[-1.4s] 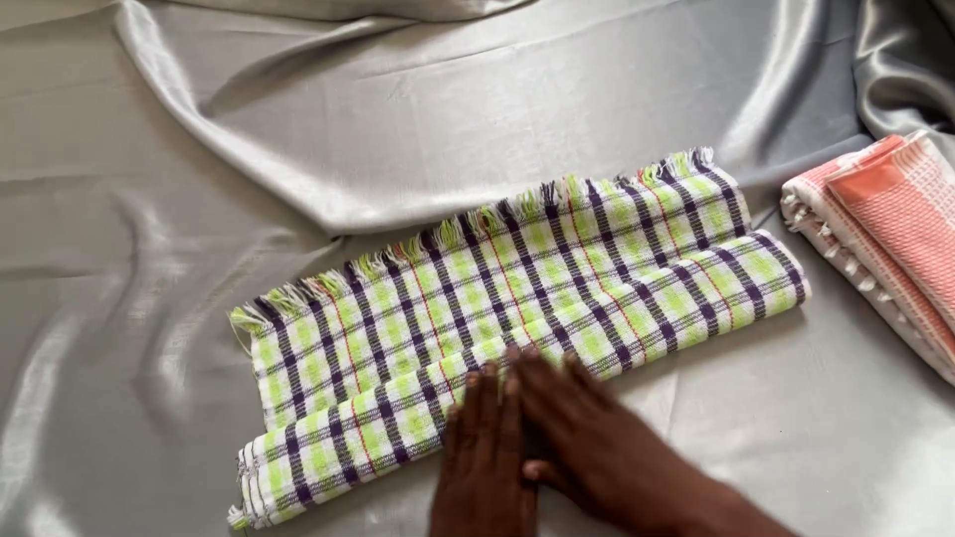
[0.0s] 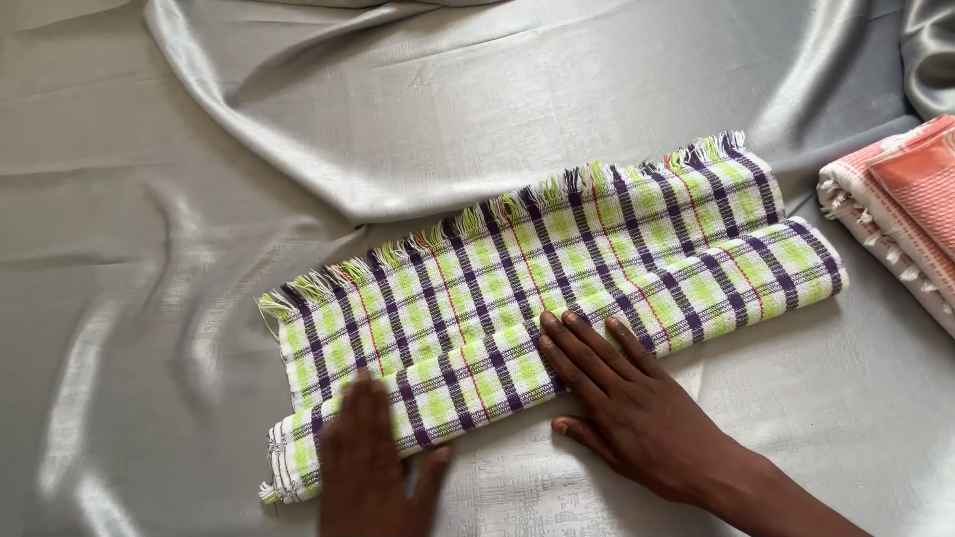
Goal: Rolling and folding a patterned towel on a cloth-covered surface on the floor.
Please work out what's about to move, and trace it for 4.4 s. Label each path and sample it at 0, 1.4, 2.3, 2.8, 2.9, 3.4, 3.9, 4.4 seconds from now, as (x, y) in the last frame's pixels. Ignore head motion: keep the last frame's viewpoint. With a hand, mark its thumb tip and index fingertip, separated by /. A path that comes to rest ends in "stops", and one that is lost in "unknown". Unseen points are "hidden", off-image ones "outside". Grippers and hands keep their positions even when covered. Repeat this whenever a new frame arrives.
green and purple plaid towel: (549, 310) (549, 310) (527, 312) (532, 306) (531, 315) (571, 346) (571, 378) (581, 350)
left hand: (444, 452)/(374, 385) (408, 461)/(332, 393) (381, 448)/(402, 390) (346, 465)/(364, 401) (344, 462)/(364, 405) (384, 482)/(371, 432) (362, 455)/(335, 419) (532, 465)/(487, 385)
right hand: (553, 427)/(541, 338) (734, 338)/(767, 232) (727, 333)/(656, 270) (753, 294)/(723, 263) (766, 288)/(733, 261) (826, 316)/(780, 301) (775, 311)/(749, 281) (612, 424)/(600, 336)

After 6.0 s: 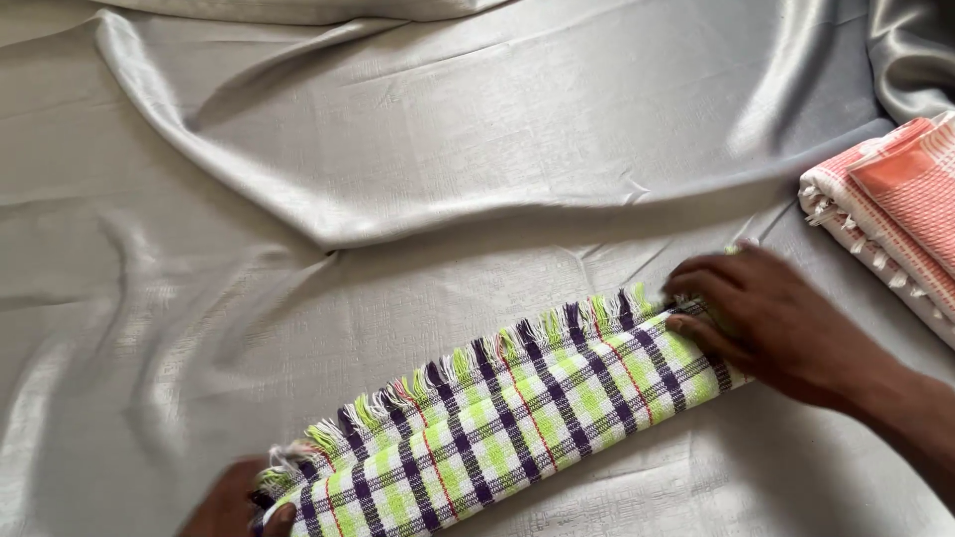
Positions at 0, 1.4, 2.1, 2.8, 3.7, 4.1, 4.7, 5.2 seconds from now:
green and purple plaid towel: (507, 421) (527, 390) hidden outside outside outside outside outside
left hand: (278, 505)/(272, 468) outside/(292, 498) outside/(75, 533) outside outside outside outside (466, 449)/(436, 395)
right hand: (681, 332)/(669, 297) (738, 292)/(770, 219) (849, 262)/(864, 205) (758, 372)/(759, 320) (748, 366)/(725, 347) (762, 368)/(736, 351) (755, 409)/(738, 390) (486, 482)/(470, 398)

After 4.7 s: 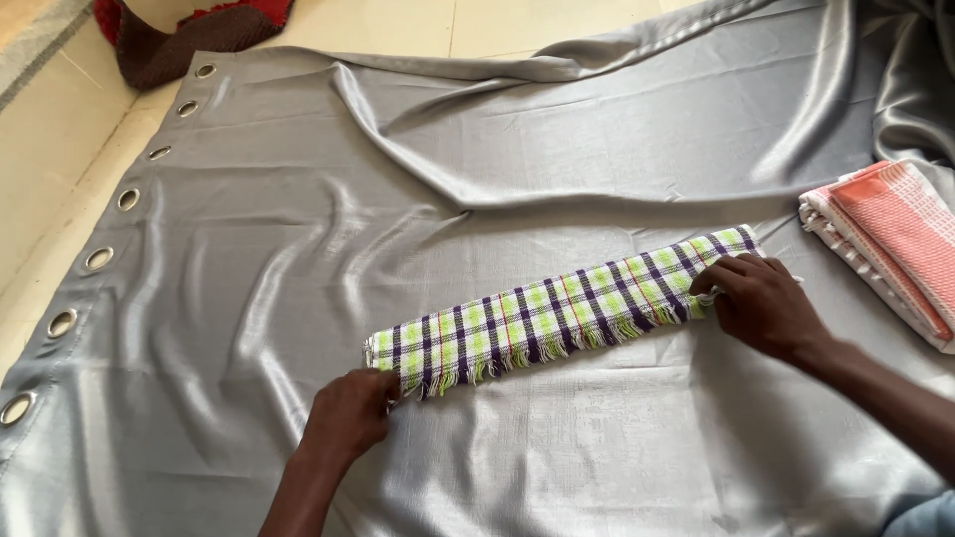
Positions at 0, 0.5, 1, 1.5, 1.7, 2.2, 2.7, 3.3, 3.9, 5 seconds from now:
left hand: (376, 415)/(388, 402) (515, 311)/(501, 276) (431, 330)/(395, 307) (423, 333)/(388, 309) (485, 340)/(455, 303) (509, 327)/(477, 292) (504, 334)/(476, 299) (426, 307)/(391, 285) (539, 337)/(514, 297) (563, 337)/(530, 297)
right hand: (709, 308)/(699, 296) (524, 323)/(521, 278) (686, 263)/(695, 219) (546, 314)/(547, 262) (483, 348)/(485, 297) (649, 290)/(663, 240) (550, 328)/(565, 273) (557, 322)/(573, 270) stops

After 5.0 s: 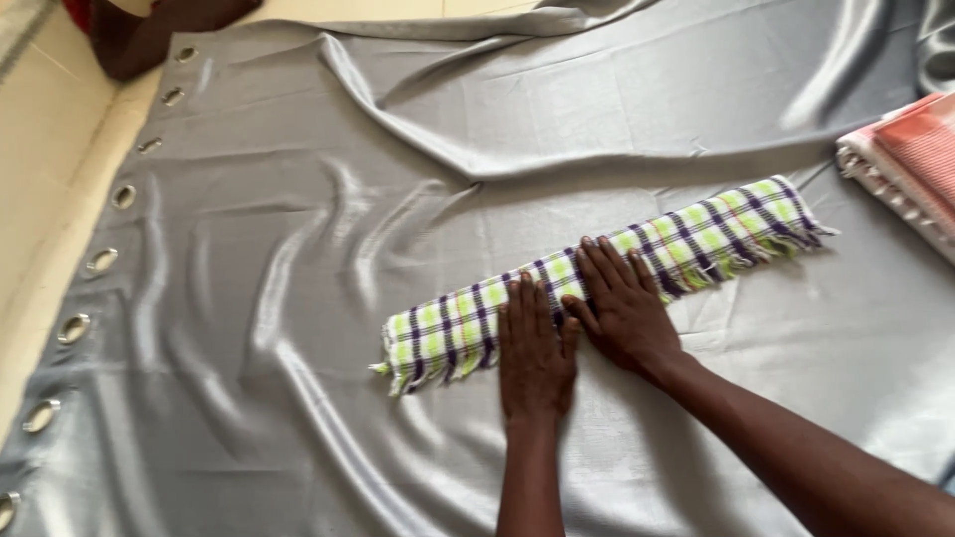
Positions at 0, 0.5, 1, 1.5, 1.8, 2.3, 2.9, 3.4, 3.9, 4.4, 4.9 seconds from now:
green and purple plaid towel: (585, 280) (585, 280) (585, 280) (585, 280) (585, 280) (585, 280) (585, 280) (585, 280) (585, 280) (566, 295) (571, 297)
left hand: (573, 319)/(536, 279) (556, 320)/(525, 282) (553, 320)/(521, 283) (554, 322)/(522, 285) (553, 320)/(519, 282) (546, 314)/(513, 281) (546, 310)/(514, 271) (549, 312)/(512, 276) (429, 334)/(390, 312) (411, 321)/(364, 309) (408, 321)/(393, 325)
right hand: (569, 301)/(581, 249) (656, 275)/(659, 221) (778, 188)/(789, 185) (785, 191)/(794, 187) (669, 249)/(674, 207) (627, 293)/(624, 235) (546, 331)/(540, 274) (567, 319)/(572, 261) (572, 318)/(574, 262) stops

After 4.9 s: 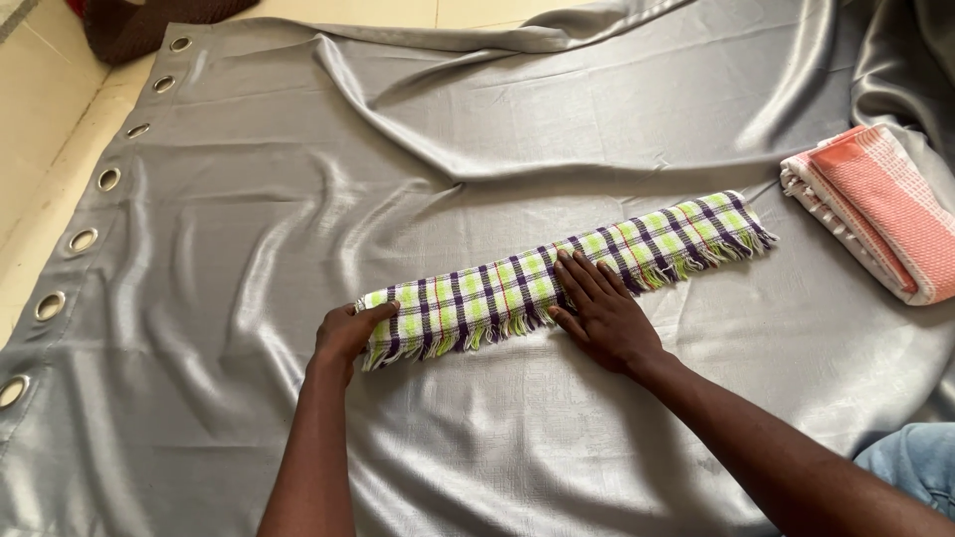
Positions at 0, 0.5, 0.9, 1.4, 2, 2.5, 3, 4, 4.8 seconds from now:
green and purple plaid towel: (549, 283) (567, 273) (571, 261) (635, 232) (601, 239) (592, 247) (638, 225) (639, 224) (601, 235)
left hand: (394, 309)/(378, 314) (394, 299)/(362, 303) (416, 247)/(375, 240) (586, 172)/(527, 143) (468, 267)/(447, 233) (375, 276)/(420, 243) (495, 180)/(496, 166) (544, 213)/(504, 210) (550, 258)/(524, 204)
right hand: (554, 311)/(560, 260) (532, 238)/(515, 218) (536, 227)/(511, 215) (560, 233)/(535, 223) (457, 281)/(447, 265) (554, 204)/(512, 200) (542, 231)/(519, 208) (570, 218)/(562, 190) (495, 227)/(503, 200)

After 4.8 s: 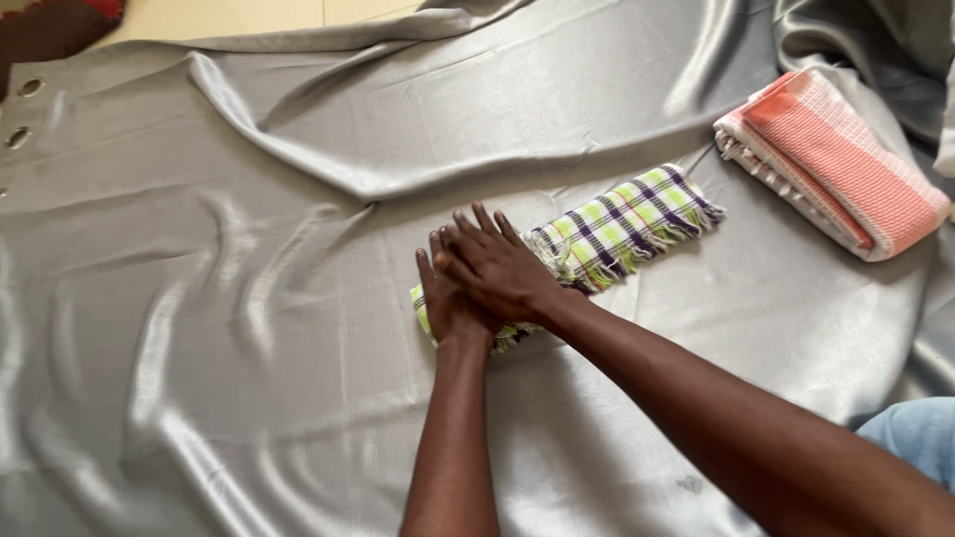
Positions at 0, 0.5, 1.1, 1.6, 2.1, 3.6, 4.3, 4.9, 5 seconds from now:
green and purple plaid towel: (564, 257) (564, 257) (564, 257) (564, 257) (564, 257) (552, 276) (512, 282) (472, 312) (475, 312)
left hand: (509, 282)/(471, 227) (509, 273)/(478, 229) (450, 283)/(433, 260) (466, 266)/(440, 240) (516, 305)/(474, 245) (530, 338)/(527, 273) (524, 342)/(516, 270) (500, 327)/(473, 246) (469, 346)/(449, 272)
right hand: (441, 265)/(447, 227) (457, 262)/(454, 230) (473, 249)/(473, 223) (470, 257)/(470, 227) (476, 251)/(477, 218) (667, 165)/(653, 183) (527, 273)/(531, 262) (485, 350)/(467, 288) (491, 338)/(462, 292)

